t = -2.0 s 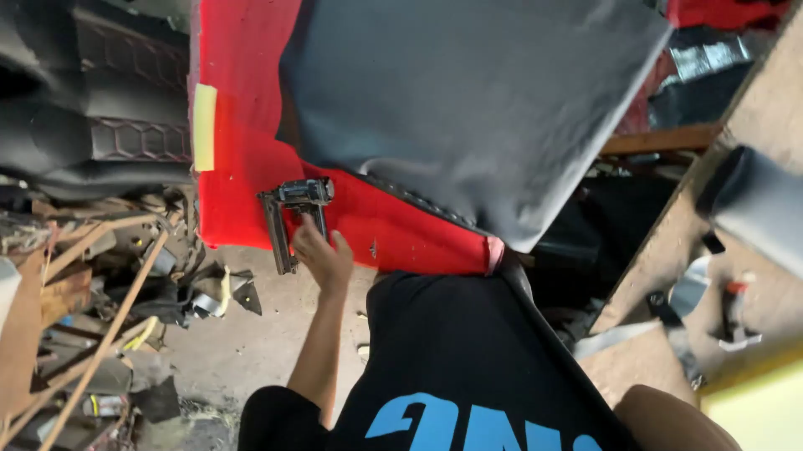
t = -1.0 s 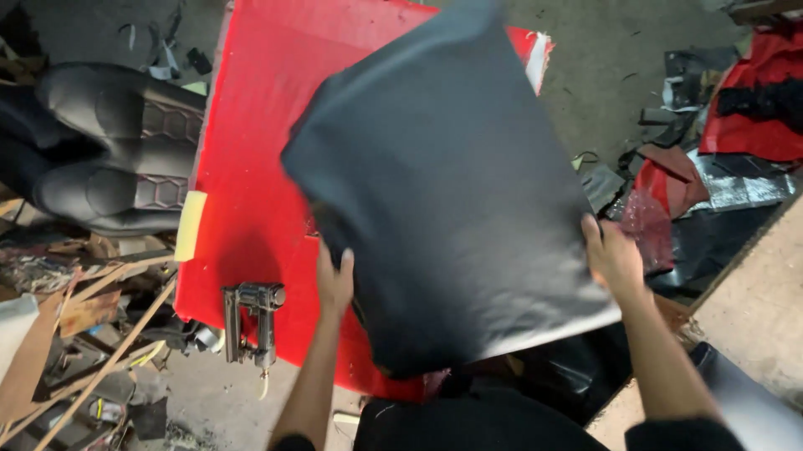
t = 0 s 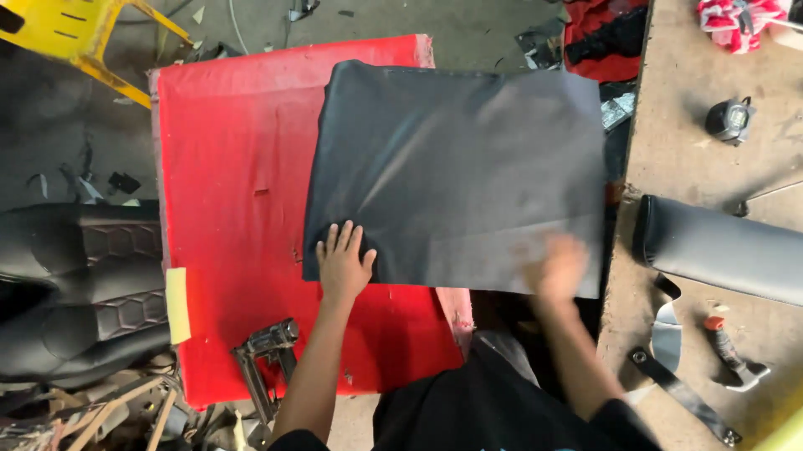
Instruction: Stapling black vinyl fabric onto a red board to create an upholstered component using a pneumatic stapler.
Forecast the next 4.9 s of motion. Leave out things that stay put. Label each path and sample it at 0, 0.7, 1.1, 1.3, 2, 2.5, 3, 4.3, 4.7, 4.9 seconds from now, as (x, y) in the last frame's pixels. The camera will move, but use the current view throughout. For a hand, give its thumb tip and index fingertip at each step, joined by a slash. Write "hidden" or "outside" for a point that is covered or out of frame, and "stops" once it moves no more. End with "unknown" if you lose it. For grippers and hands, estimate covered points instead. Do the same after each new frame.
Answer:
pneumatic stapler: (266, 358) (266, 358) (266, 358) (266, 358) (266, 358) (266, 358) (266, 358) (261, 354) (285, 340) (292, 331)
black vinyl-covered board: (458, 178) (409, 211) (404, 222) (395, 219) (386, 219) (387, 218) (386, 219) (391, 225) (398, 235) (399, 235)
left hand: (372, 251)/(359, 228) (278, 260)/(246, 237) (292, 286)/(293, 273) (312, 298)/(318, 285) (300, 291)/(305, 298) (306, 295)/(312, 297) (312, 301)/(319, 304) (284, 367)/(238, 350) (294, 361)/(292, 365) (297, 355)/(296, 365)
right hand: (520, 247)/(543, 237) (503, 291)/(514, 299) (515, 319)/(535, 323) (457, 313)/(471, 294) (365, 314)/(351, 306) (344, 314)/(340, 298) (340, 311)/(332, 304) (344, 319)/(324, 303) stops

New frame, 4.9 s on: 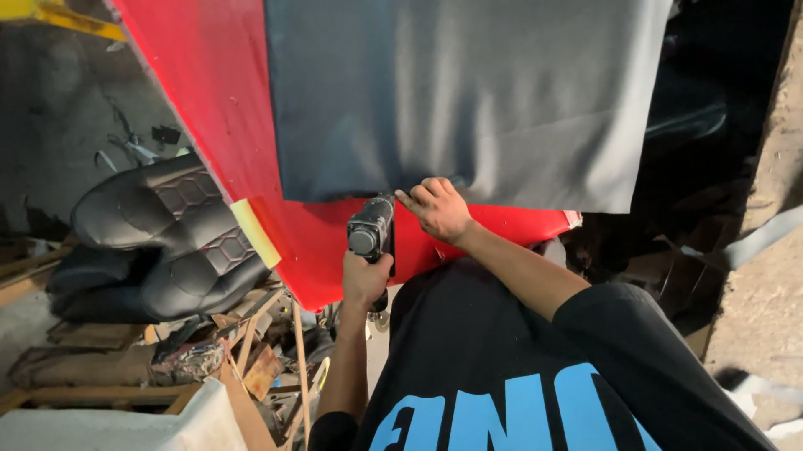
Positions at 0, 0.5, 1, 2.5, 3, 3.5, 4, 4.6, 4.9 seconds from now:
pneumatic stapler: (371, 233) (373, 231) (390, 229) (391, 252) stops
black vinyl-covered board: (462, 81) (455, 85) (458, 92) (459, 67) (445, 74) (445, 59) (441, 67) (439, 57) (437, 60)
left hand: (385, 256)/(387, 265) (389, 253)/(390, 263) (403, 255)/(401, 264) (466, 183)/(470, 189) (466, 190)/(462, 198) (488, 190)/(485, 192) (491, 177)/(488, 184) (492, 184)/(503, 187) (498, 186)/(505, 190)
right hand: (421, 203)/(398, 195) (426, 198)/(411, 195) (429, 204)/(425, 201) (488, 200)/(504, 222) (448, 185)/(422, 182) (452, 191)/(425, 186) (457, 195)/(430, 193) (457, 194)/(429, 191) (458, 194)/(431, 183)

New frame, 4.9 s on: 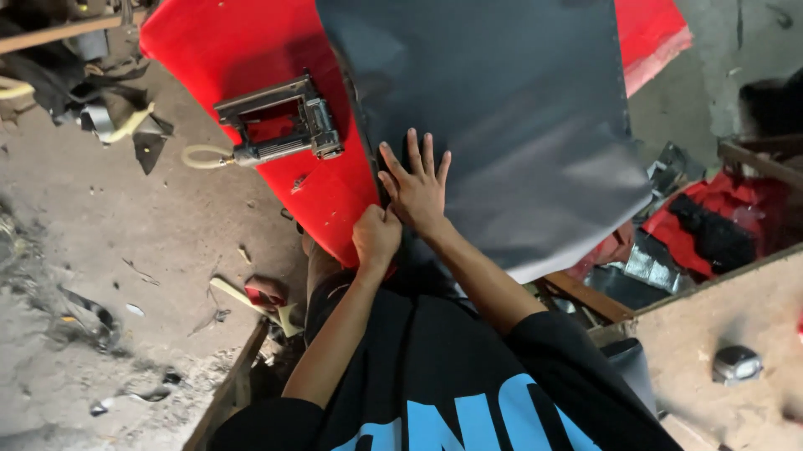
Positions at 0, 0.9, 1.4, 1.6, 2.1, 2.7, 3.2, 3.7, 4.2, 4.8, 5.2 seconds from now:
pneumatic stapler: (282, 123) (292, 121) (332, 131) (332, 134) (336, 152) (343, 166) (342, 180) (339, 191) (301, 145) (299, 147) (306, 151)
black vinyl-covered board: (489, 115) (482, 151) (474, 152) (473, 151) (468, 153) (468, 152) (467, 150) (468, 145) (461, 140) (482, 134) (496, 132)
left hand: (390, 211)/(387, 220) (283, 147)/(279, 122) (309, 156)/(303, 161) (315, 159)/(308, 163) (322, 177)/(312, 178) (325, 191)/(316, 192) (326, 201)/(314, 200) (327, 209)/(315, 209) (299, 165)/(296, 130) (339, 192)/(352, 179) (392, 230)/(395, 237)
right hand: (379, 174)/(381, 144) (382, 193)/(374, 154) (378, 198)/(376, 156) (376, 199)/(376, 157) (375, 199)/(377, 160) (377, 208)/(382, 179) (379, 207)/(386, 191) (381, 207)/(386, 199) (443, 299)/(439, 311) (429, 323)/(431, 320) (438, 307)/(439, 330)

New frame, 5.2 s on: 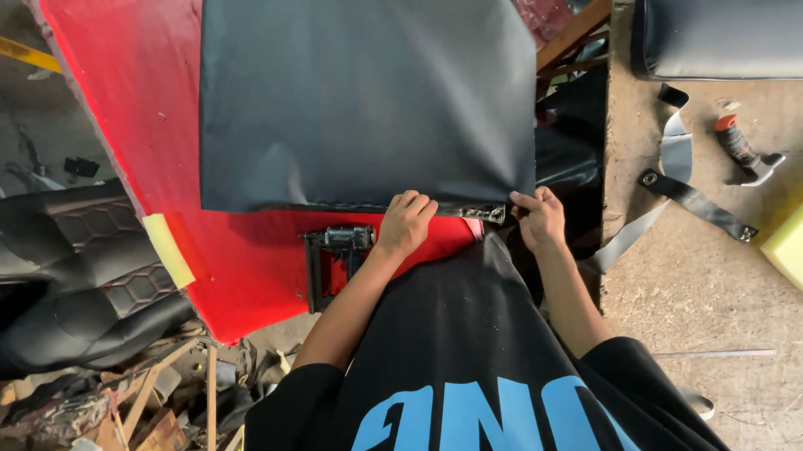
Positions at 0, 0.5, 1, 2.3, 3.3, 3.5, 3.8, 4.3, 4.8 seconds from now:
pneumatic stapler: (336, 259) (336, 259) (336, 259) (336, 259) (336, 259) (336, 259) (341, 255) (349, 250) (395, 235)
black vinyl-covered board: (369, 90) (364, 85) (362, 88) (367, 92) (372, 95) (371, 96) (374, 101) (381, 105) (379, 111)
left hand: (426, 210)/(433, 209) (428, 208)/(433, 208) (429, 208)/(433, 215) (437, 208)/(440, 213) (419, 212)/(425, 208) (393, 225)/(390, 214) (364, 273)/(325, 258) (373, 262)/(358, 266) (408, 265)/(409, 274)
right hand: (510, 194)/(532, 201) (503, 202)/(504, 231) (498, 204)/(502, 214) (471, 206)/(480, 220) (475, 209)/(486, 217) (475, 208)/(486, 216) (477, 208)/(485, 215) stops

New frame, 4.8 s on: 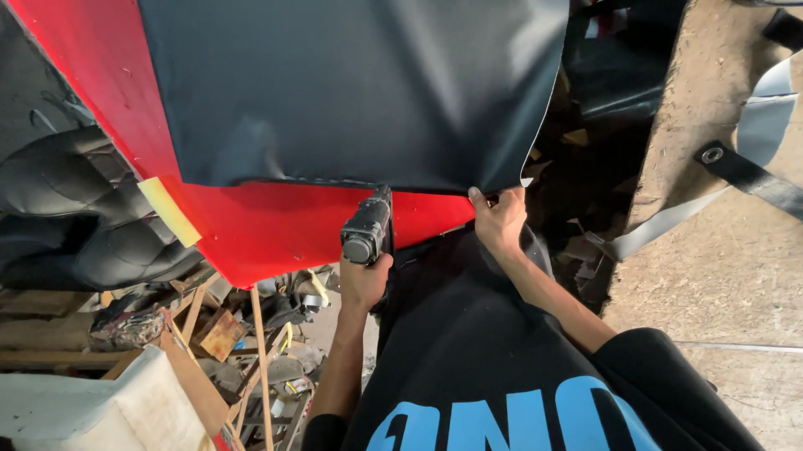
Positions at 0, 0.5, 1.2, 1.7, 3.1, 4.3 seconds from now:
pneumatic stapler: (368, 229) (375, 224) (406, 228) (424, 231) (449, 234) (383, 263)
left hand: (383, 258)/(382, 270) (392, 253)/(388, 249) (414, 259)/(412, 252) (428, 255)/(427, 251) (455, 254)/(451, 251) (376, 304)/(356, 274)
right hand: (475, 194)/(485, 198) (475, 194)/(486, 198) (475, 192)/(486, 195) (474, 192)/(486, 194) (479, 191)/(495, 191) (458, 199)/(506, 186)

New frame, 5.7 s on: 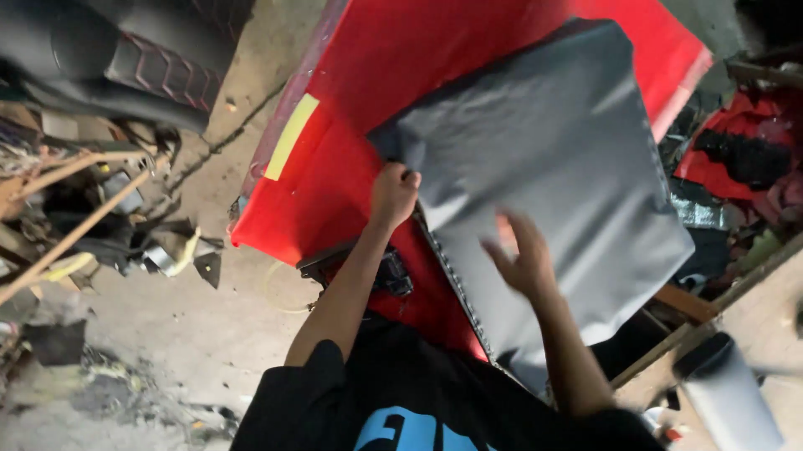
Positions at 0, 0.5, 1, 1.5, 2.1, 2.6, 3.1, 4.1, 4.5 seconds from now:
pneumatic stapler: (376, 269) (376, 269) (376, 269) (376, 269) (376, 269) (376, 269) (376, 269) (358, 277) (357, 274)
black vinyl-covered board: (540, 200) (526, 182) (523, 186) (522, 180) (521, 173) (512, 165) (518, 169) (514, 160) (532, 172)
left hand: (414, 174)/(403, 189) (400, 185)/(390, 180) (422, 204)/(415, 201) (412, 176)/(404, 175) (410, 175)/(401, 171) (404, 165)/(391, 166) (396, 159)/(389, 164) (389, 260)/(369, 239) (364, 287)/(372, 249)
right hand: (485, 242)/(498, 214) (391, 144)/(382, 121) (393, 155)/(392, 140) (385, 129)/(402, 125) (395, 147)/(388, 138) (387, 142)/(389, 131) (391, 143)/(395, 130) (383, 139)/(392, 129) (380, 140)/(371, 128)

